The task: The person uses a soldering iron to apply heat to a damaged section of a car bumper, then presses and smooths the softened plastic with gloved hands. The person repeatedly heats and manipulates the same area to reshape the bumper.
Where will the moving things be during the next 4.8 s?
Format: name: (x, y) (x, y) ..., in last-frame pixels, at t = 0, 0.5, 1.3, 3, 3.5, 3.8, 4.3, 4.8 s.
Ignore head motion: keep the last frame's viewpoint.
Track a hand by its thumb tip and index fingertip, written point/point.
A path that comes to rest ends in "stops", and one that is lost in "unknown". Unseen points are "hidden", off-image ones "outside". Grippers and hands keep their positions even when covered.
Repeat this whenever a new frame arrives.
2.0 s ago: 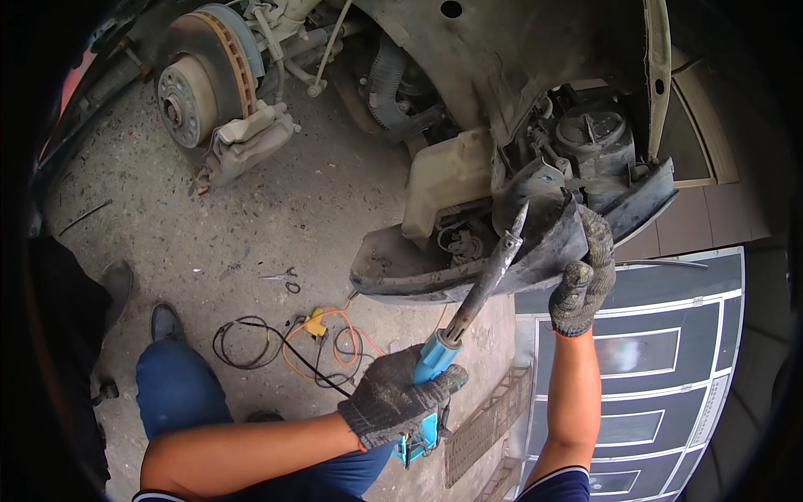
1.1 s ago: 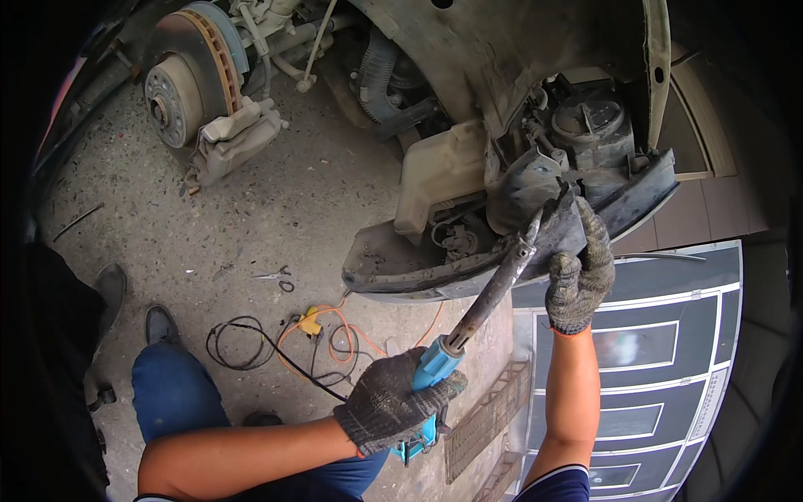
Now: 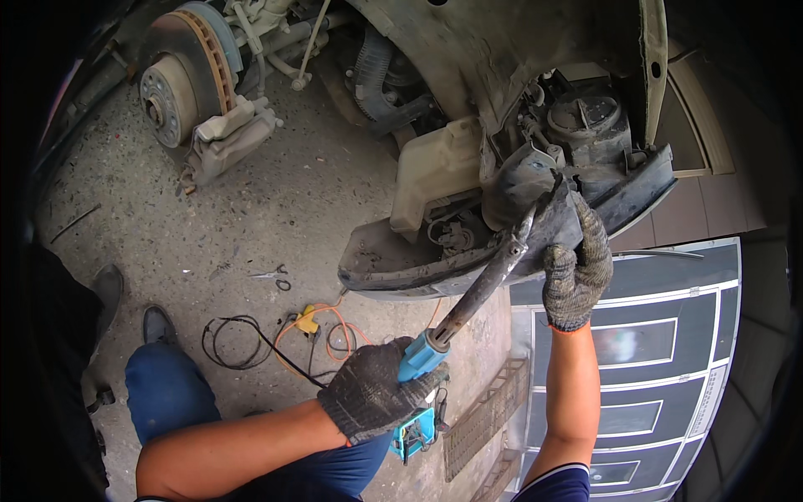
left hand: (441, 376)/(423, 362) (429, 371)/(415, 357) (412, 368)/(410, 352) (438, 380)/(421, 370) stops

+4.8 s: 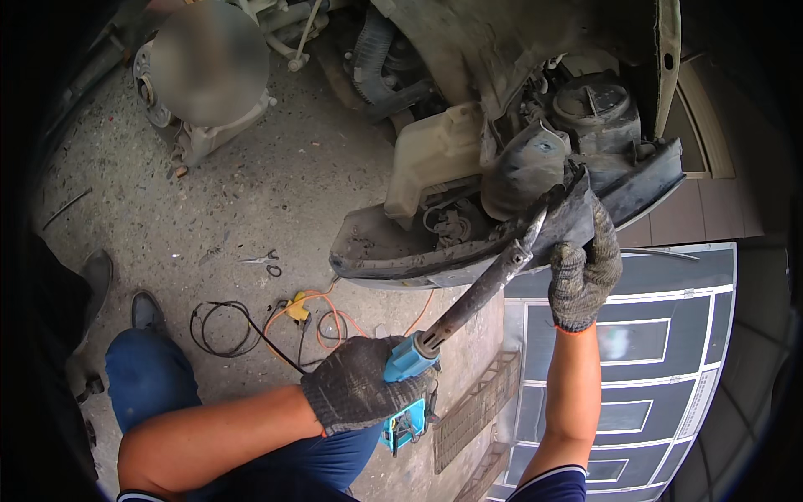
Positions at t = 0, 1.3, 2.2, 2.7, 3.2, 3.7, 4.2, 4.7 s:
blue-handled soldering iron: (459, 311) (462, 308) (462, 308) (463, 313) (463, 317) (456, 317) (453, 319) (477, 342)
left hand: (427, 379)/(413, 368) (429, 376)/(416, 366) (441, 374)/(431, 370) (429, 378)/(418, 370) (433, 383)/(421, 377) (431, 388)/(428, 364) (428, 387)/(429, 364) (441, 402)/(433, 378)

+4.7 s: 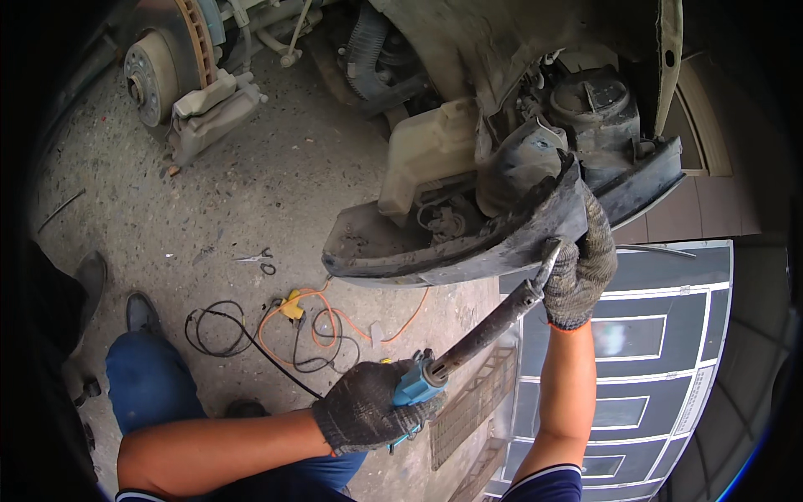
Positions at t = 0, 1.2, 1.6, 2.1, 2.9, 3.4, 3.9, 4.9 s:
blue-handled soldering iron: (472, 344) (354, 243) (361, 240) (382, 261) (373, 265) (361, 255) (333, 232) (316, 347)
gray damaged car bumper: (518, 242) (511, 242) (514, 243) (509, 294) (508, 288) (505, 251) (506, 231) (461, 221)
left hand: (435, 405)/(427, 379) (390, 323)/(376, 343) (390, 322)/(383, 330) (421, 328)/(413, 348) (409, 339)/(403, 352) (396, 330)/(387, 344) (373, 307)/(365, 324) (347, 396)/(338, 390)
right hand: (539, 234)/(569, 187) (529, 178)/(561, 149) (607, 219)/(565, 189) (640, 310)/(577, 251) (643, 351)/(585, 247) (534, 255)/(590, 181) (466, 226)/(599, 195) (315, 406)/(329, 376)

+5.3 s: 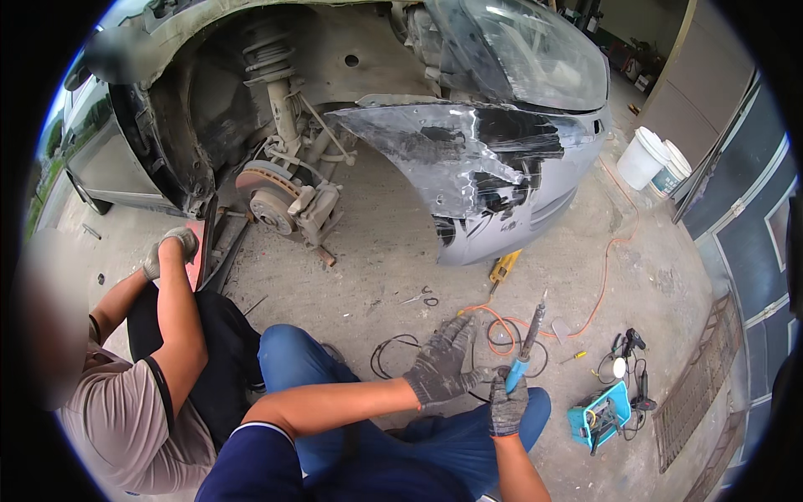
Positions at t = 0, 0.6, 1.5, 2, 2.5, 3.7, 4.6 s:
blue-handled soldering iron: (528, 344) (524, 350) (513, 350) (514, 348) (515, 348) (524, 348) (523, 246)
left hand: (483, 368)/(472, 322) (428, 206)/(413, 146) (433, 216)/(433, 159) (434, 208)/(444, 152) (441, 226)/(460, 178) (442, 230)/(435, 202) (420, 165)/(429, 146)
right hand: (497, 379)/(501, 374) (497, 373)/(496, 373) (491, 374)/(491, 372) (491, 375)/(491, 372) (490, 375)/(491, 373) (502, 377)/(506, 376) (517, 277)/(514, 272)

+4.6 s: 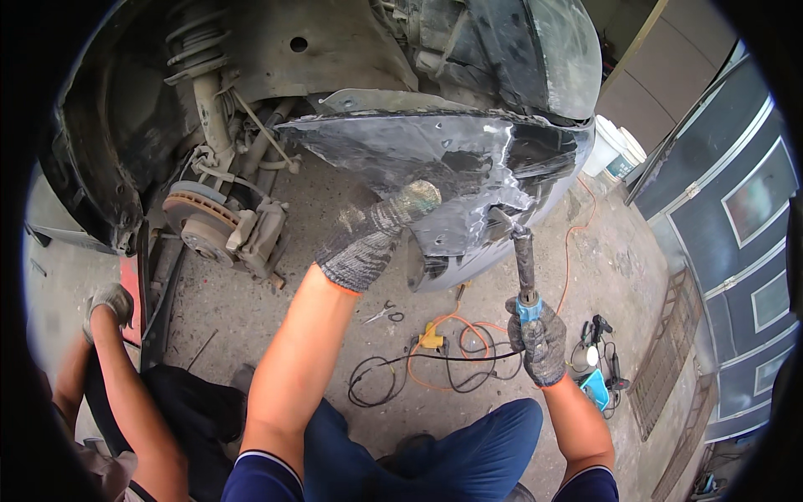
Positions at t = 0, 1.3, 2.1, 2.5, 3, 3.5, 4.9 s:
blue-handled soldering iron: (527, 279) (503, 256) (503, 248) (505, 246) (516, 247) (501, 247) (512, 248)
left hand: (412, 195)/(417, 163) (399, 188)/(406, 154) (417, 174)/(427, 148) (419, 188)/(428, 149) (404, 185)/(413, 154) (397, 167)/(415, 151) (394, 170)/(405, 155)
right hand: (529, 320)/(513, 304) (529, 294)/(519, 292) (524, 287)/(521, 288) (528, 282)/(523, 286) (533, 286)/(530, 291) (522, 287)/(517, 284) (527, 285)/(523, 287)

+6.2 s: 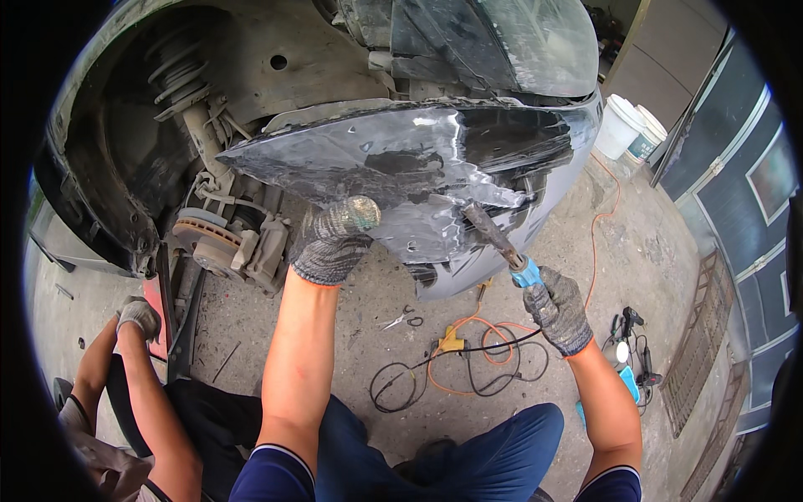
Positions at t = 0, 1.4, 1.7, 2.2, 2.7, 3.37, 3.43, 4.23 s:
left hand: (372, 179)/(406, 159) (358, 188)/(381, 166) (376, 185)/(406, 153) (359, 168)/(395, 156) (354, 172)/(392, 158) (382, 187)/(401, 156) (379, 195)/(407, 158) (363, 189)/(386, 159)
right hand: (527, 285)/(524, 287) (521, 292)/(515, 290) (525, 292)/(518, 292) (525, 293)/(516, 294) (523, 297)/(513, 295) stops

